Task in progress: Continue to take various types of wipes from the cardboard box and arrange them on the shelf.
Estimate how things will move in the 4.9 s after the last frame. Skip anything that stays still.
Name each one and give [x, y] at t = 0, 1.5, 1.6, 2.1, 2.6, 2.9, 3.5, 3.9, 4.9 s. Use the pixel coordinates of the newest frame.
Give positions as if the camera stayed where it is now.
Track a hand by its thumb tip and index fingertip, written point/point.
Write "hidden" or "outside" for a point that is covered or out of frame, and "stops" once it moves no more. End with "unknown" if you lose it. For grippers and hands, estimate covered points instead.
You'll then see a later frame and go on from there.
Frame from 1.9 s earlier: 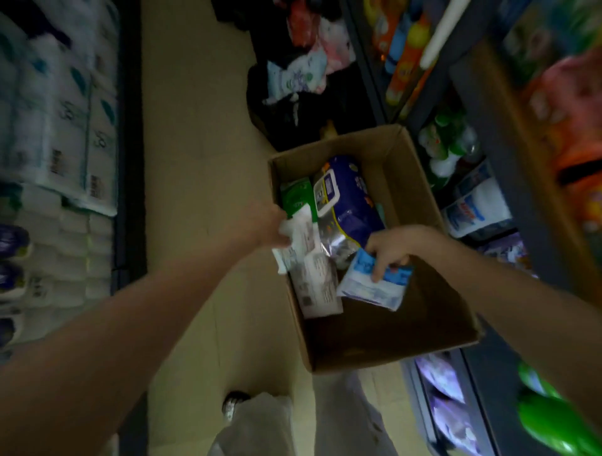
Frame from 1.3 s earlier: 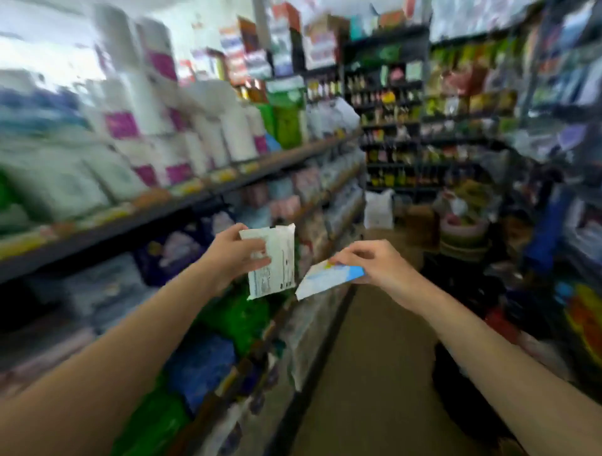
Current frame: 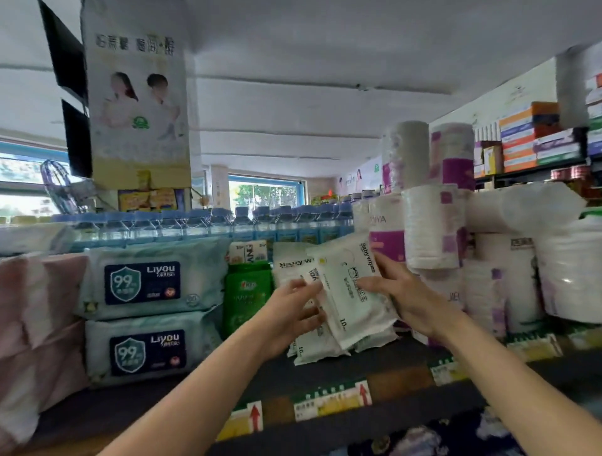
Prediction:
small white wipes packet: [350, 290] hidden hidden hidden hidden hidden hidden [379, 340] [379, 340]

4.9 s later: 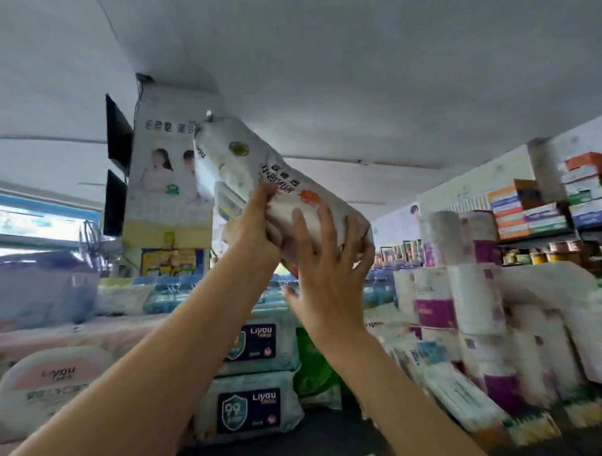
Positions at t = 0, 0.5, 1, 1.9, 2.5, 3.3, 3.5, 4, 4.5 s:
large navy and white kitchen wipes pack: [277, 193] [216, 240] [187, 287] hidden hidden hidden hidden hidden [200, 305]
left hand: [278, 184]/[271, 203] [231, 228]/[236, 237] [216, 272]/[209, 273] unknown
right hand: [277, 295]/[302, 213] [253, 291]/[251, 223] [237, 304]/[216, 254] unknown

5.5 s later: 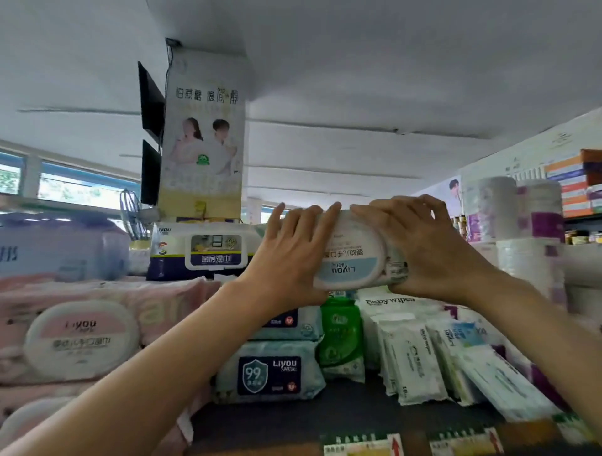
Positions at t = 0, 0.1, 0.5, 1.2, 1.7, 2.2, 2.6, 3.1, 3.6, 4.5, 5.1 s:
pale green baby wipes pack with oval lid: [343, 249] [335, 255] [308, 179] [318, 274] [296, 331] [289, 402] hidden hidden hidden hidden outside
left hand: [329, 292]/[335, 200] [331, 294]/[328, 210] [343, 207]/[281, 195] [281, 286]/[265, 231] [250, 406]/[272, 292] [308, 405]/[324, 345] unknown
right hand: [366, 279]/[356, 208] [361, 277]/[347, 209] [306, 305]/[339, 208] [345, 309]/[360, 234] [328, 368]/[324, 288] [344, 375]/[343, 346] unknown

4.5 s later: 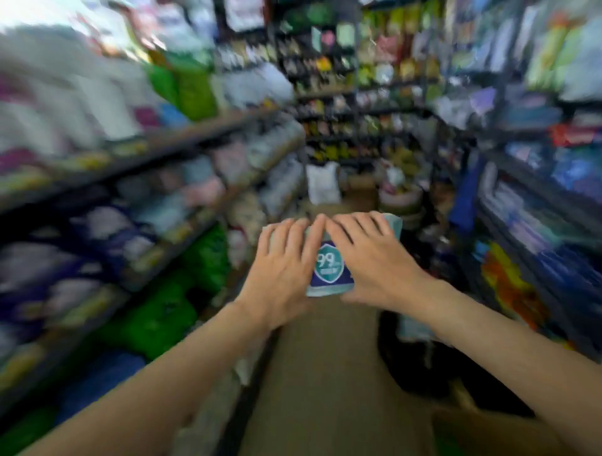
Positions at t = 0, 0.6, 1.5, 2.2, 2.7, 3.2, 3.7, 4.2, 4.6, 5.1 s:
teal Liyou 99 wipes pack: [329, 256] outside outside stops
pair of green wipes packets: outside outside outside outside outside outside [468, 363] [122, 171] outside outside

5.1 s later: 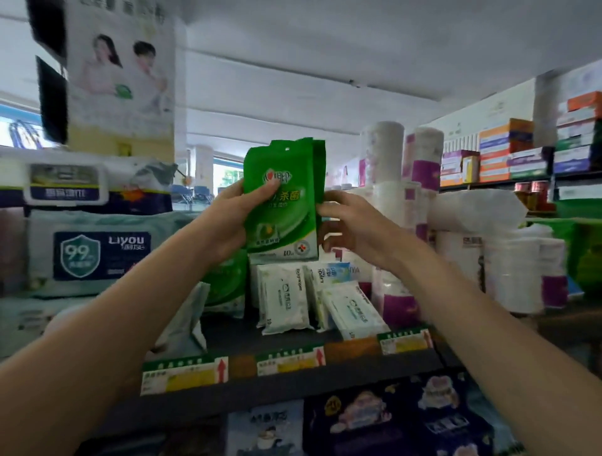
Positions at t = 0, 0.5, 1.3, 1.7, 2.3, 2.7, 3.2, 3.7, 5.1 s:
pair of green wipes packets: [283, 199] [227, 280] hidden hidden hidden hidden hidden [197, 303] hidden
green wipes packet: hidden hidden hidden hidden hidden hidden hidden [407, 453] [230, 286]
left hand: [279, 184]/[285, 183] [234, 234]/[232, 195] outside unknown
right hand: [307, 207]/[304, 203] [227, 285]/[243, 255] outside unknown

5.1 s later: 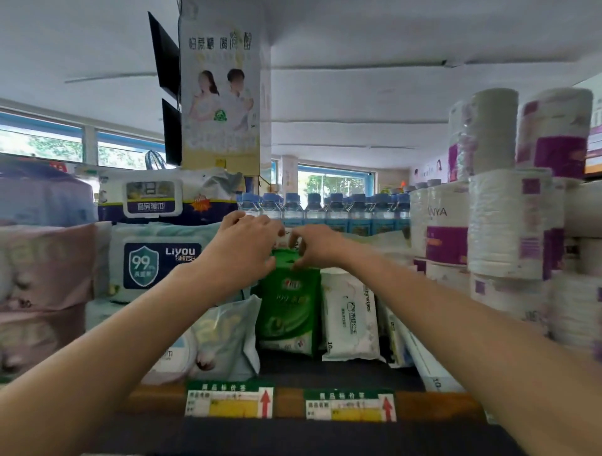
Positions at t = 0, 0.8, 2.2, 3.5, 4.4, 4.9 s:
small white wipes packet: [428, 362] [428, 362] [428, 362] [412, 327] [343, 322] [347, 318]
small blue and white wipes packet: [418, 300] [418, 300] [418, 300] [418, 300] [418, 300] [402, 313]
left hand: [280, 249]/[287, 228] [290, 285]/[294, 260] [282, 283]/[291, 241] [336, 333]/[369, 280] [327, 301]/[330, 246] [363, 340]/[371, 259]
right hand: [290, 267]/[289, 248] [301, 282]/[300, 253] [298, 271]/[302, 242] [404, 354]/[386, 269] [329, 329]/[323, 265] [410, 348]/[380, 264]

